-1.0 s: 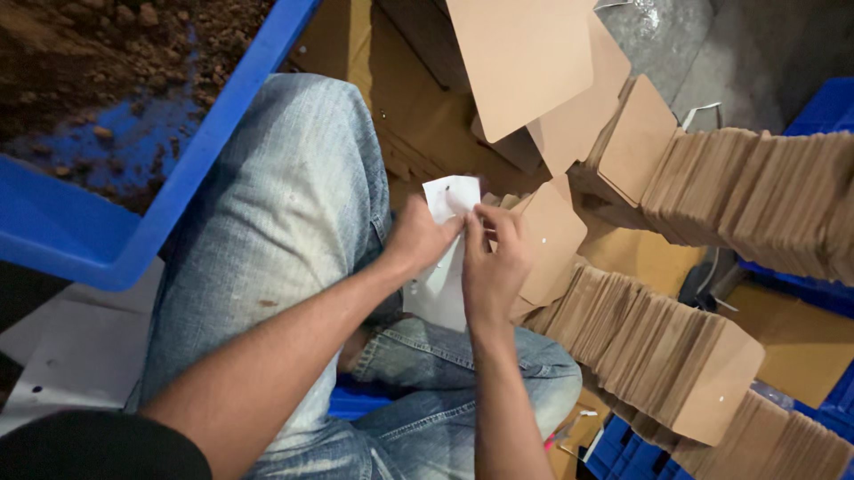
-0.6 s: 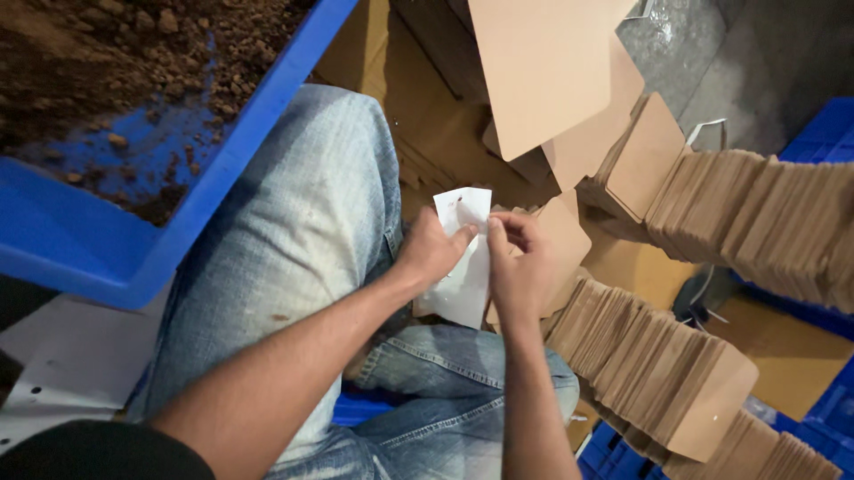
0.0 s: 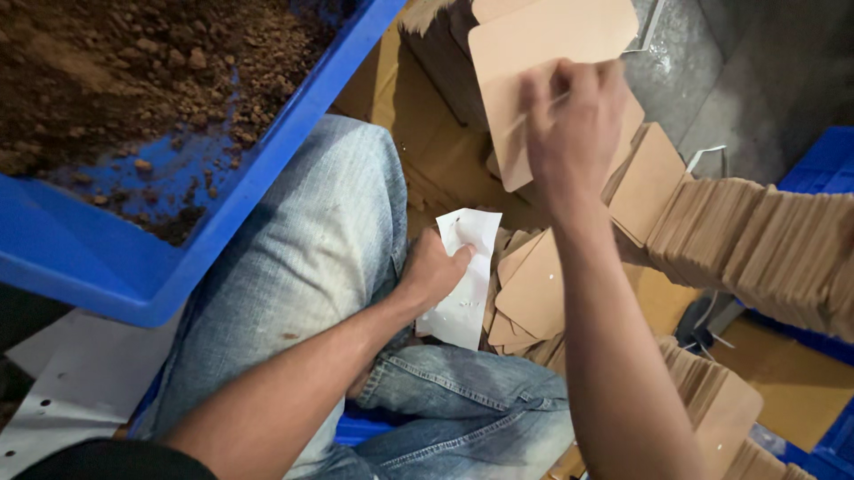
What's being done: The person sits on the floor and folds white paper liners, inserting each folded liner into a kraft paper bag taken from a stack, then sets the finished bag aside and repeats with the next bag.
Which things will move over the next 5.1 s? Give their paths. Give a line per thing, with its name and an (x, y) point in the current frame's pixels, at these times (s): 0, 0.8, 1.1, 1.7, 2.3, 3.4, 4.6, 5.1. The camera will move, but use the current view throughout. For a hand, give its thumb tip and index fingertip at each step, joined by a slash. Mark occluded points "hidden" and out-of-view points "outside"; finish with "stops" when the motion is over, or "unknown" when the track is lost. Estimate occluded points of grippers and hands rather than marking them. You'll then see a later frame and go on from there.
flat brown kraft piece: (544, 83) (555, 277) (555, 276) (555, 276) (555, 276) hidden hidden hidden
flat brown kraft piece: (504, 7) (504, 7) (504, 7) (504, 7) (504, 7) (545, 271) (540, 282) (540, 282)
flat brown kraft piece: hidden hidden hidden hidden hidden (558, 61) (542, 17) (651, 177)
right hand: (528, 94)/(561, 70) (533, 305)/(544, 289) (497, 250)/(503, 243) (497, 249)/(499, 243) (608, 73)/(597, 87) (523, 298)/(535, 278) (564, 14)/(578, 6) (639, 256)/(666, 234)

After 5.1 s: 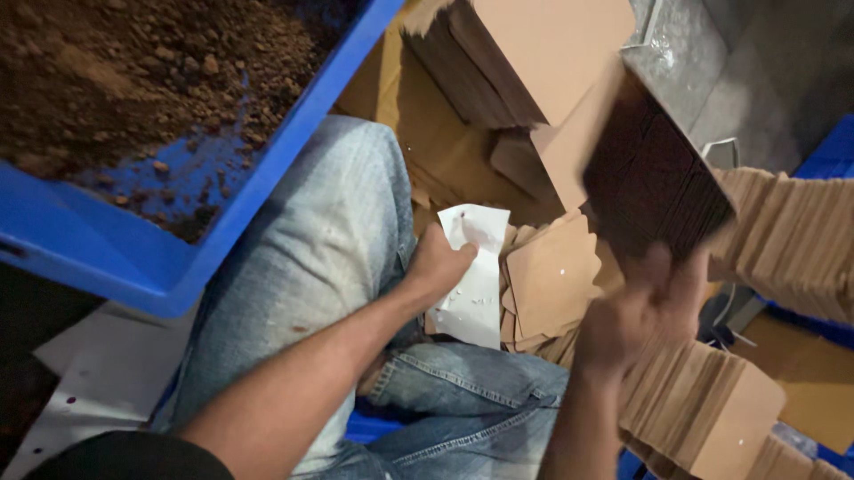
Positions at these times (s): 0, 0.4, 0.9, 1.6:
flat brown kraft piece: (654, 167) (556, 268) stops
flat brown kraft piece: (554, 45) (554, 45) (554, 45) (538, 28)
right hand: (646, 246)/(673, 224) (537, 292)/(550, 273) (505, 231)/(504, 229) (521, 58)/(564, 15)

